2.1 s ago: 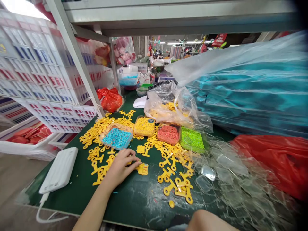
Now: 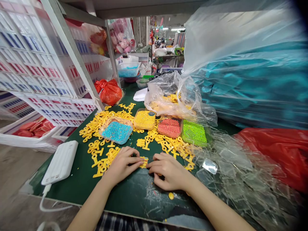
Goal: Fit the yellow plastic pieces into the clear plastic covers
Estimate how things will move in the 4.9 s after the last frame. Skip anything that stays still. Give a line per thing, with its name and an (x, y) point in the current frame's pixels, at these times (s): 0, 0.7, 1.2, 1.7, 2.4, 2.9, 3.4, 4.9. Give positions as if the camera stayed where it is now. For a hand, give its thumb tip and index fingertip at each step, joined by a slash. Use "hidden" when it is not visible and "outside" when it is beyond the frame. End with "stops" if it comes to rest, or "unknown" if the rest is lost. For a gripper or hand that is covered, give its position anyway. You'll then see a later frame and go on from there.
left hand: (142, 162)/(145, 162) (140, 159)/(143, 158) (143, 162)/(144, 163) (144, 165)/(146, 165) (135, 157)/(138, 158) (135, 155)/(138, 156) (134, 154)/(137, 158) (141, 163)/(144, 166)
right hand: (154, 173)/(151, 177) (154, 174)/(151, 177) (154, 173)/(150, 177) (149, 155)/(140, 161) (216, 119)/(202, 124) (225, 157)/(227, 150) (229, 144)/(227, 146) (147, 154)/(154, 169)

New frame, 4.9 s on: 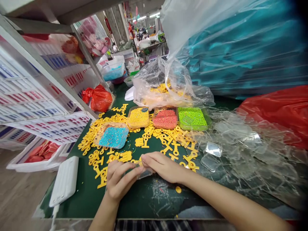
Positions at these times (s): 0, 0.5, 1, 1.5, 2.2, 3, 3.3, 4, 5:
yellow ridged plastic piece with ring handle: (125, 156) (125, 156) (140, 163) (141, 162) (142, 161) (139, 162) (140, 161) (143, 161) (136, 145)
clear plastic cover: (146, 171) (143, 172) (139, 163) (142, 162) (143, 161) (142, 159) (143, 157) (144, 161) (148, 139)
left hand: (136, 166)/(140, 169) (139, 168)/(141, 167) (129, 155)/(135, 164) (144, 169)/(142, 153) (145, 169)/(144, 156) (142, 163)/(138, 148) (142, 164)/(139, 152) (142, 168)/(143, 157) (140, 161)/(136, 149)
right hand: (140, 156)/(151, 169) (141, 157)/(149, 170) (138, 159)/(144, 166) (140, 153)/(151, 163) (145, 171)/(146, 159) (139, 156)/(144, 158) (139, 161)/(145, 165) (148, 168)/(148, 159) (146, 136)/(147, 132)

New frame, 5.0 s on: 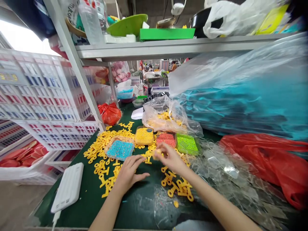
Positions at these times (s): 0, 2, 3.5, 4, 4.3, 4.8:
yellow ridged plastic piece with ring handle: (146, 158) (133, 169) (131, 168) (134, 173) hidden hidden
yellow ridged plastic piece with ring handle: (144, 158) (144, 158) (144, 158) (144, 158) (145, 158) (146, 180)
left hand: (147, 173)/(146, 161) (139, 163)/(140, 164) (137, 162)/(138, 163) (143, 166)/(145, 166) (150, 173)/(151, 165) (151, 181)/(153, 178)

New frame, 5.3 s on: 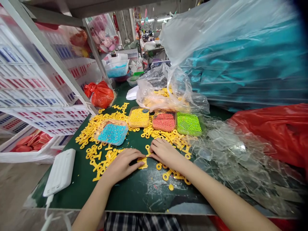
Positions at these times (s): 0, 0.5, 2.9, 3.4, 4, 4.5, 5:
left hand: (144, 164)/(145, 160) (140, 157)/(140, 155) unknown

